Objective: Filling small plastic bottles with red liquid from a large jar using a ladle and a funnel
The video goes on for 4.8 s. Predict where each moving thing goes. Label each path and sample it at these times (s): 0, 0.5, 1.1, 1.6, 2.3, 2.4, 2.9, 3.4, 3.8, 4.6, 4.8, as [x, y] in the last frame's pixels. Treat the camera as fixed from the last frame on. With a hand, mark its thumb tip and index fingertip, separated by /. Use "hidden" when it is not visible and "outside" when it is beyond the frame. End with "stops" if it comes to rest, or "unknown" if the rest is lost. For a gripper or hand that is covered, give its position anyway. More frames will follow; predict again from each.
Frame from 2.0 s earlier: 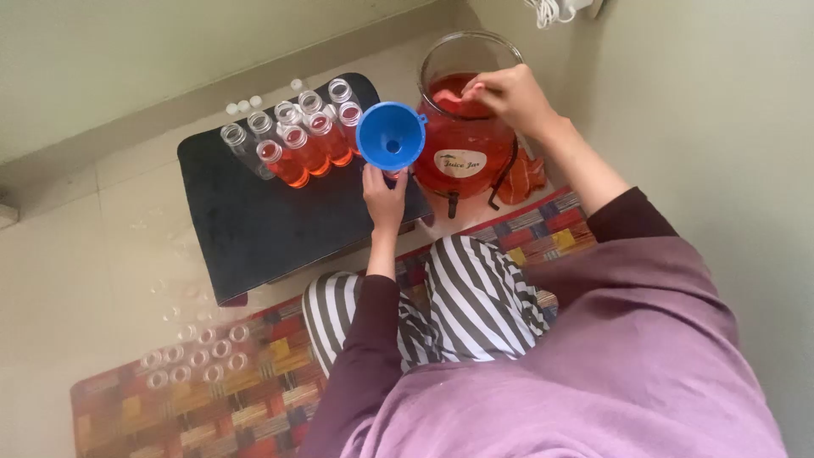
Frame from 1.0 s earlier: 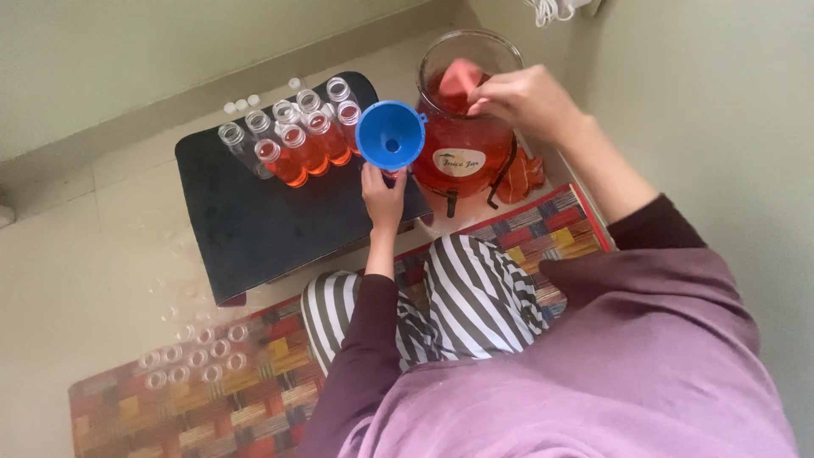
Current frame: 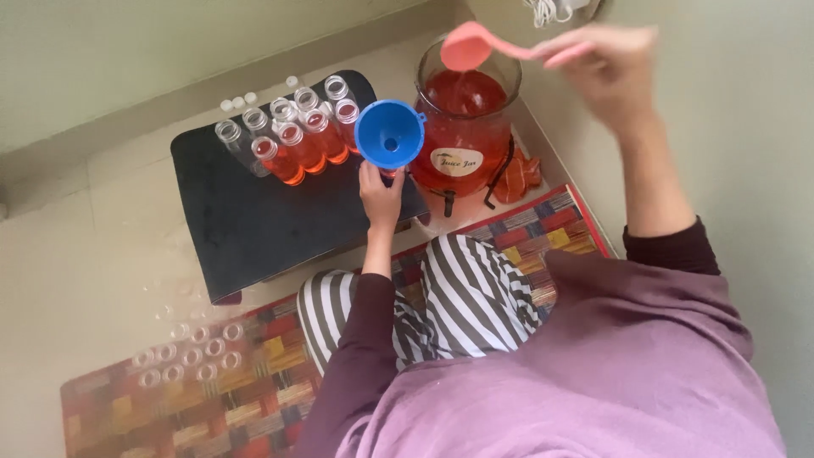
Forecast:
pink plastic ladle: [506, 48] [495, 91] [529, 21] [499, 95] [507, 71] [495, 88] [503, 95] [523, 23] [475, 106] [505, 23] [490, 71]
right hand: [554, 51]/[547, 69] [535, 45]/[520, 67] [599, 10]/[585, 43] [522, 63]/[508, 74] [537, 78]/[526, 95] [500, 106]/[501, 112] [530, 51]/[518, 66] outside/[606, 7] [481, 106]/[479, 111] outside/[620, 21] [508, 74]/[504, 83]

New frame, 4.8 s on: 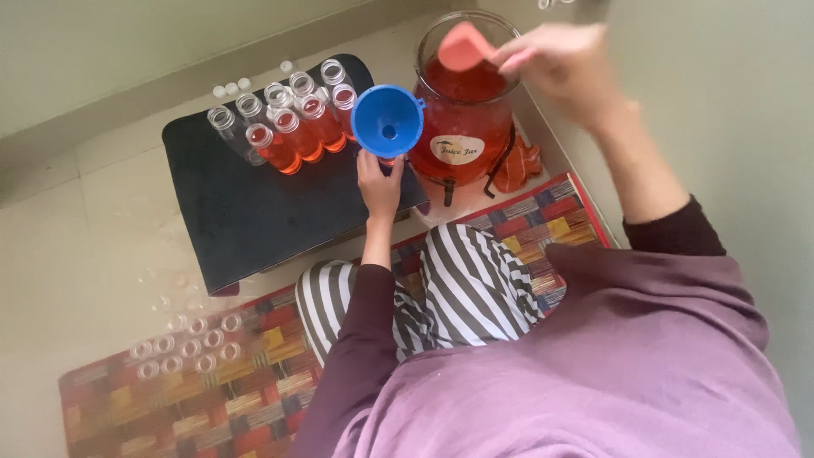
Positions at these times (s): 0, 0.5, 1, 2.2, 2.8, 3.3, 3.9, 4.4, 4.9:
pink plastic ladle: [491, 53] [488, 69] [512, 11] [522, 19] [491, 71] [533, 18] [504, 77] [525, 39] [477, 34]
right hand: [510, 57]/[506, 67] [530, 21]/[515, 39] outside/[566, 12] outside/[589, 5] [530, 25]/[518, 44] outside/[595, 21] [540, 24]/[527, 46] outside outside

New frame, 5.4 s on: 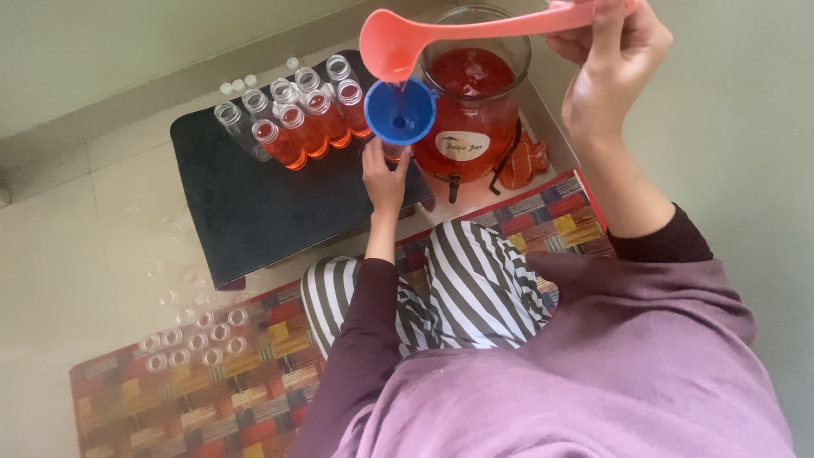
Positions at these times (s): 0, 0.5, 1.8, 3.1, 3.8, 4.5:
pink plastic ladle: [473, 31] [493, 38] [476, 32] [505, 68] [486, 28] [480, 21]
right hand: outside/[577, 8] [627, 49]/[589, 59] outside [546, 31]/[531, 36] outside [652, 10]/[601, 22]

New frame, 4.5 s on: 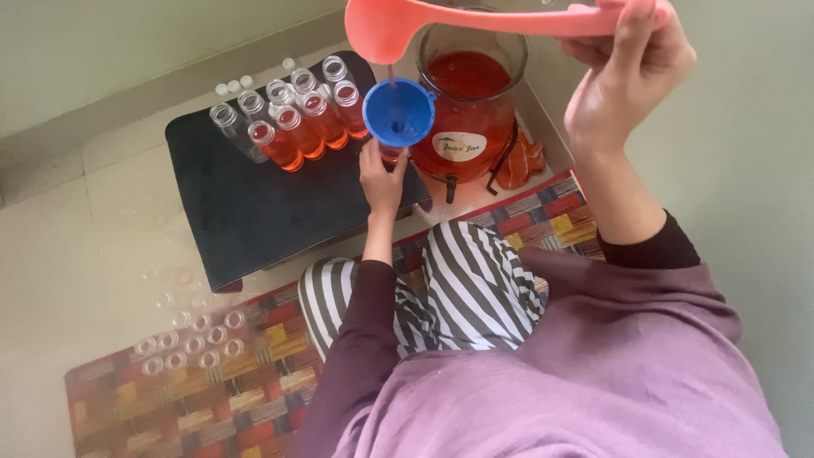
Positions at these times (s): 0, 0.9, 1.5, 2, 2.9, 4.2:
pink plastic ladle: [477, 20] [501, 64] [493, 16] [481, 26] [485, 79] [471, 22]
right hand: [651, 8]/[599, 21] [538, 36]/[521, 37] outside [642, 16]/[594, 15] [508, 46]/[495, 57] outside/[603, 8]

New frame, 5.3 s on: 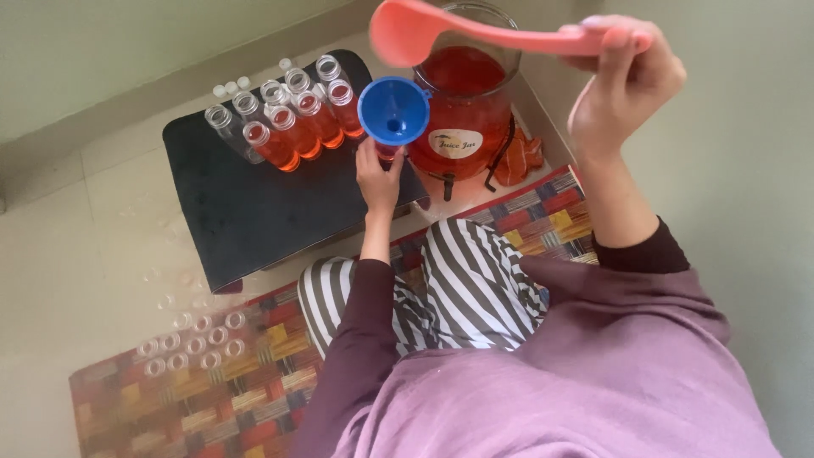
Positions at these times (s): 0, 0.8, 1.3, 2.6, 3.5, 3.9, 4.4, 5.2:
pink plastic ladle: [490, 33] [514, 38] [483, 32] [464, 40] [493, 33] [478, 78] [513, 14] [453, 57]
right hand: [628, 33]/[589, 26] outside/[573, 11] outside/[609, 3] [619, 19]/[576, 24] [564, 68]/[546, 60] [486, 65]/[481, 69] outside [604, 27]/[562, 36]

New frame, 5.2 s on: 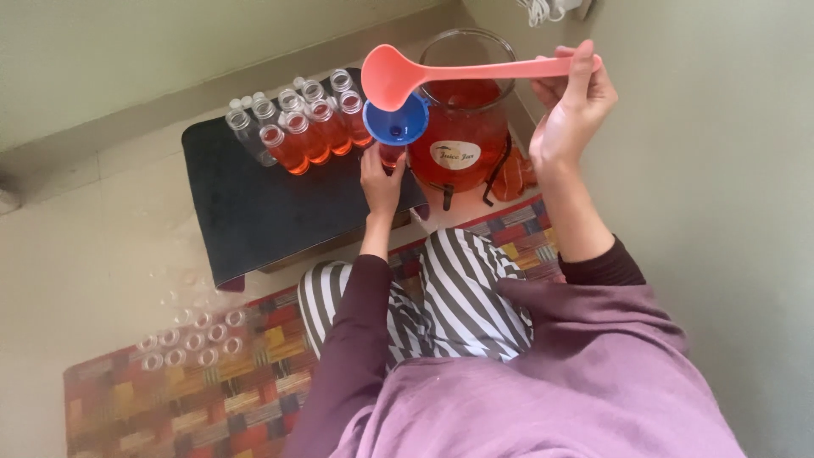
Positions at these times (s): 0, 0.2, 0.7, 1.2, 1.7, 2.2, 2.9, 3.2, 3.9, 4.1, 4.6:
pink plastic ladle: [458, 73] [448, 74] [379, 76] [330, 78] [329, 76] [337, 81] [339, 80] [339, 81] [314, 92] [304, 93] [291, 80]
blue plastic funnel: [396, 118] [385, 118] [336, 127] [296, 126] [281, 129] [275, 129] [272, 131] [272, 128] [269, 129] [264, 120] [257, 86]
small clear plastic bottle: [389, 156] [386, 155] [346, 163] [307, 164] [293, 168] stops
left hand: [403, 153]/[385, 140] [397, 154]/[379, 141] [359, 162]/[339, 154] [321, 162]/[302, 154] [305, 167]/[281, 159] [305, 167]/[281, 158] [306, 167]/[278, 157] [303, 169]/[274, 161] [301, 139]/[243, 127] [292, 128]/[236, 114] [289, 105]/[236, 84]
right hand: [591, 49]/[555, 58] [577, 50]/[543, 59] [497, 46]/[472, 54] [435, 53]/[418, 57] [437, 54]/[419, 56] [442, 56]/[423, 60] [446, 61]/[427, 62] [446, 62]/[427, 64] [407, 72]/[389, 75] [389, 71]/[372, 75] [367, 67]/[353, 66]

